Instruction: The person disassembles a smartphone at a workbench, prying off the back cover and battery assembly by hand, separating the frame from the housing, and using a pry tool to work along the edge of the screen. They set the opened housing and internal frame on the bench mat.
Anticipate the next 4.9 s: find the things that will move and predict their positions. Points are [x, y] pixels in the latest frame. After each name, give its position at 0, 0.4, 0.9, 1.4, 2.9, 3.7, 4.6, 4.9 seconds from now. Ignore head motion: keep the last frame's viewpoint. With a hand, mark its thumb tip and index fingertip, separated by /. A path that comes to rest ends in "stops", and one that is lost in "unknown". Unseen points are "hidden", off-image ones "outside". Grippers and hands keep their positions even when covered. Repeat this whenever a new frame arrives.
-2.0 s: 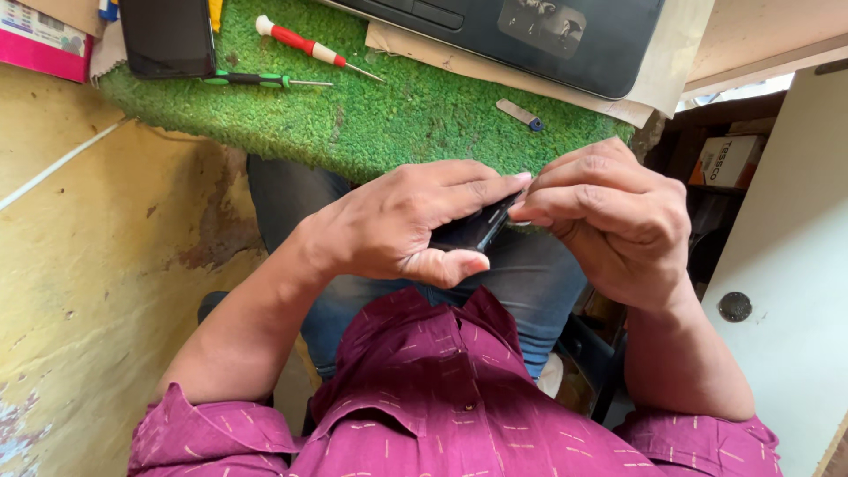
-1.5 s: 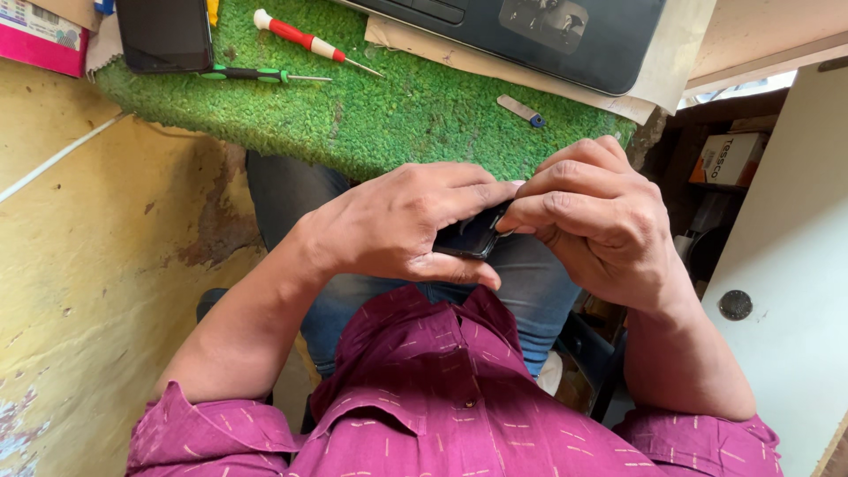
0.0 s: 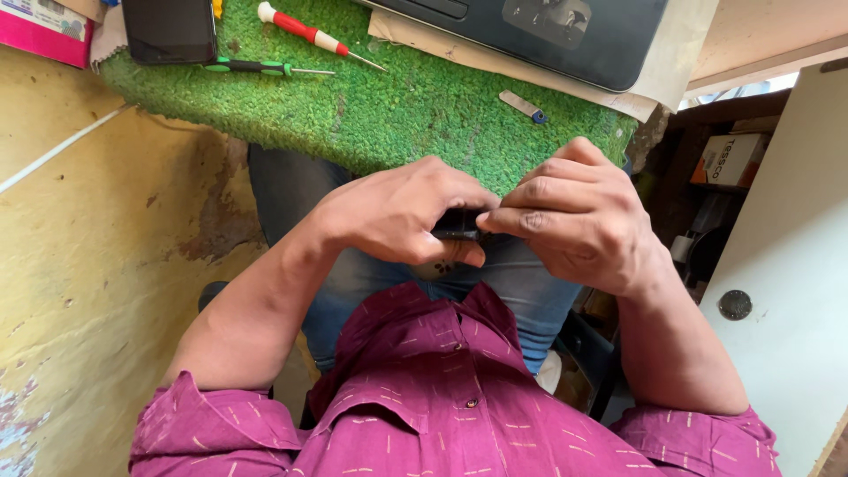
smartphone frame with screen: [457, 223] [459, 213] [414, 168] [413, 165] [446, 149] [466, 163] [478, 179] [480, 182]
flat metal pry tool with yellow band: hidden hidden [582, 138] [573, 134] [611, 163] [583, 219] [598, 196] [605, 193]
left hand: [477, 269]/[494, 222] [483, 257]/[494, 193] [495, 257]/[487, 128] [488, 242]/[486, 133] [515, 199]/[522, 89] [536, 216]/[550, 116] [538, 243]/[571, 150] [537, 250]/[575, 162]
right hand: [514, 225]/[488, 221] [511, 221]/[484, 209] [518, 198]/[502, 189] [512, 210]/[492, 192] [572, 169]/[597, 147] [547, 210]/[533, 192] [565, 184]/[550, 171] [572, 178]/[553, 184]

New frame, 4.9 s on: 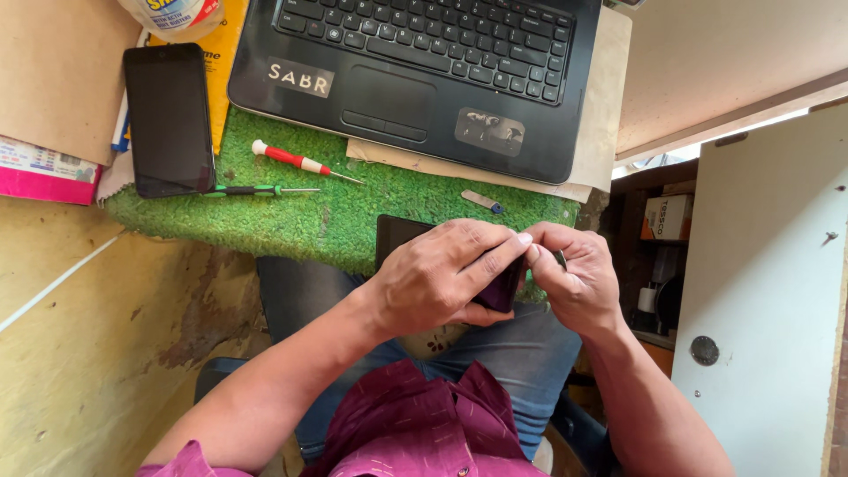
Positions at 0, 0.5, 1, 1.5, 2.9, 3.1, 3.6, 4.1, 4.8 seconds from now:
smartphone frame with screen: [448, 261] [449, 263] [446, 259] [427, 221] [417, 250] [422, 254] [429, 249] [419, 234] [410, 228]
flat metal pry tool with yellow band: [559, 258] [560, 260] [555, 261] [557, 246] [519, 250] [511, 245] [514, 245] [521, 255] [487, 248]
left hand: [507, 317]/[525, 238] [504, 316]/[510, 235] [498, 305]/[514, 238] [500, 260]/[482, 180] [488, 257]/[487, 220] [494, 262]/[492, 225] [496, 282]/[492, 219] [481, 271]/[481, 203] [462, 273]/[475, 203]
right hand: [529, 248]/[514, 255] [529, 254]/[510, 253] [528, 250]/[507, 255] [519, 241]/[510, 212] [511, 252]/[520, 246] [508, 251]/[518, 246] [503, 252]/[519, 238] [509, 258]/[509, 230] [498, 266]/[492, 242]

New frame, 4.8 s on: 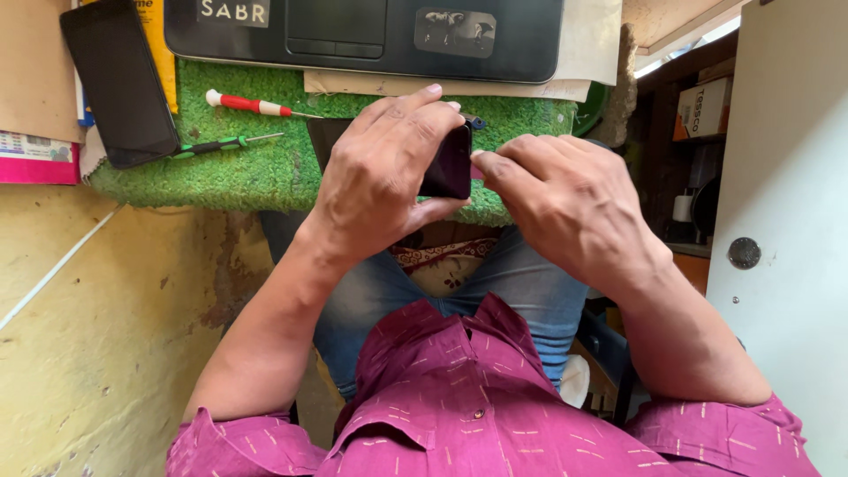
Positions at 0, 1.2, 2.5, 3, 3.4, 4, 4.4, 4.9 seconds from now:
smartphone frame with screen: [394, 158] [380, 145] [414, 114] [378, 122] [372, 129] [387, 142] [386, 137] [380, 130]
black phone back cover with green sticker: hidden [401, 117] [458, 86] [412, 86] [377, 103] [402, 92] [404, 73] [387, 51]
flat metal pry tool with yellow band: [477, 167] [504, 149] [537, 126] [536, 119] [493, 152] [527, 133] [549, 120] [498, 110]
left hand: [458, 200]/[456, 117] [347, 113]/[361, 57] [441, 142]/[419, 73] [381, 115]/[398, 81] [382, 122]/[371, 94] [409, 136]/[375, 102] [403, 134]/[372, 107] [393, 128]/[362, 95]
right hand: [492, 185]/[481, 159] [441, 211]/[457, 120] [479, 179]/[473, 117] [533, 132]/[511, 112] [495, 161]/[491, 143] [501, 143]/[501, 134] [535, 124]/[523, 112] [513, 137]/[502, 64]

